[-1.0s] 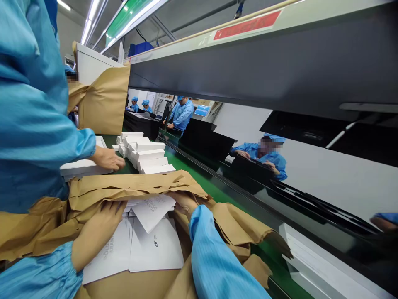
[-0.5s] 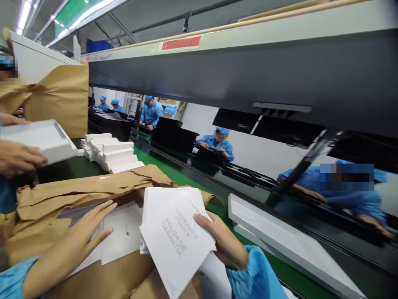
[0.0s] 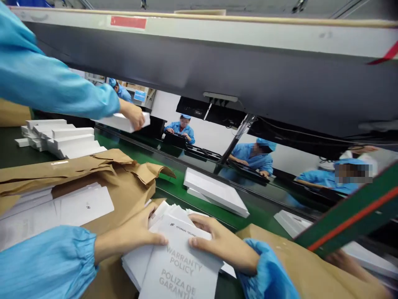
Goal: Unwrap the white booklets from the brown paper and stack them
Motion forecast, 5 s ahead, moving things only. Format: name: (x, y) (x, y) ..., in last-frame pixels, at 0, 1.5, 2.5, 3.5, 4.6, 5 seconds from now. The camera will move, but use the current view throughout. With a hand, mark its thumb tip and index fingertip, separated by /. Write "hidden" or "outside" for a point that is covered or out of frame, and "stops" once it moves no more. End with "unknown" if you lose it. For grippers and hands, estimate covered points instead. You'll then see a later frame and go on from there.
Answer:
stack of white warranty booklets: (174, 259) (210, 290) (200, 286) (163, 217) (166, 216) (166, 216)
left hand: (168, 238)/(167, 212) (184, 295)/(170, 240) (183, 287)/(168, 241) (149, 207)/(147, 204) (158, 242)/(162, 225) (167, 252)/(173, 249)

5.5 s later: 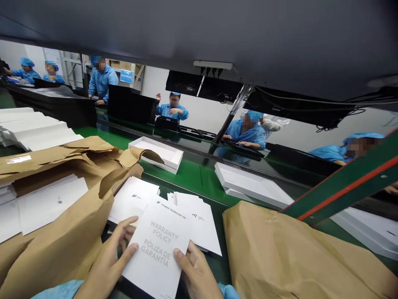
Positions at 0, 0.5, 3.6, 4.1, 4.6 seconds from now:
right hand: (177, 247)/(168, 233) (212, 254)/(204, 232) unknown

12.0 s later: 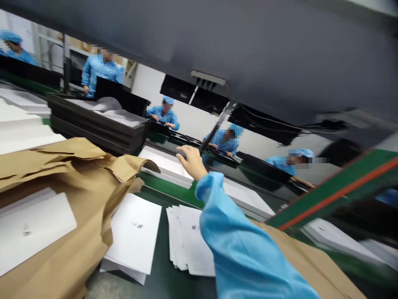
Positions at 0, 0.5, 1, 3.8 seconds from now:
brown paper package with handwriting: (305, 266) (305, 266) hidden outside

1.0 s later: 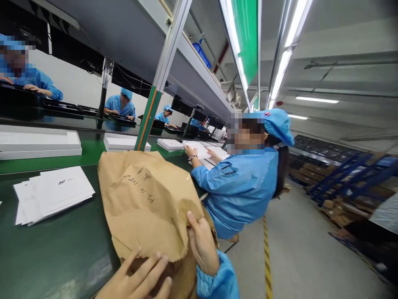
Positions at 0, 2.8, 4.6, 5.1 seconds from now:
stack of white logo booklets: hidden (73, 210) (49, 229) (47, 235)
brown paper package with handwriting: (152, 212) (108, 171) stops
right hand: (187, 211)/(185, 201) (83, 189)/(109, 166) (54, 206)/(84, 188) unknown

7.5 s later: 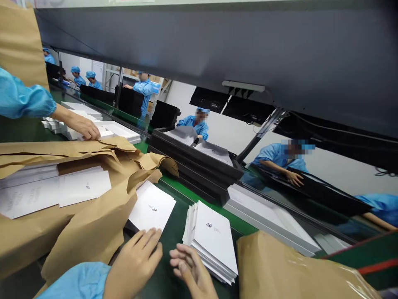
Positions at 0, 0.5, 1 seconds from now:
white booklet with logo: (152, 208) (156, 212) (170, 212)
left hand: (153, 248)/(163, 240) (145, 232)/(152, 214) (143, 220)/(148, 207)
right hand: (184, 256)/(178, 248) (170, 229)/(163, 232) (181, 229)/(179, 233)

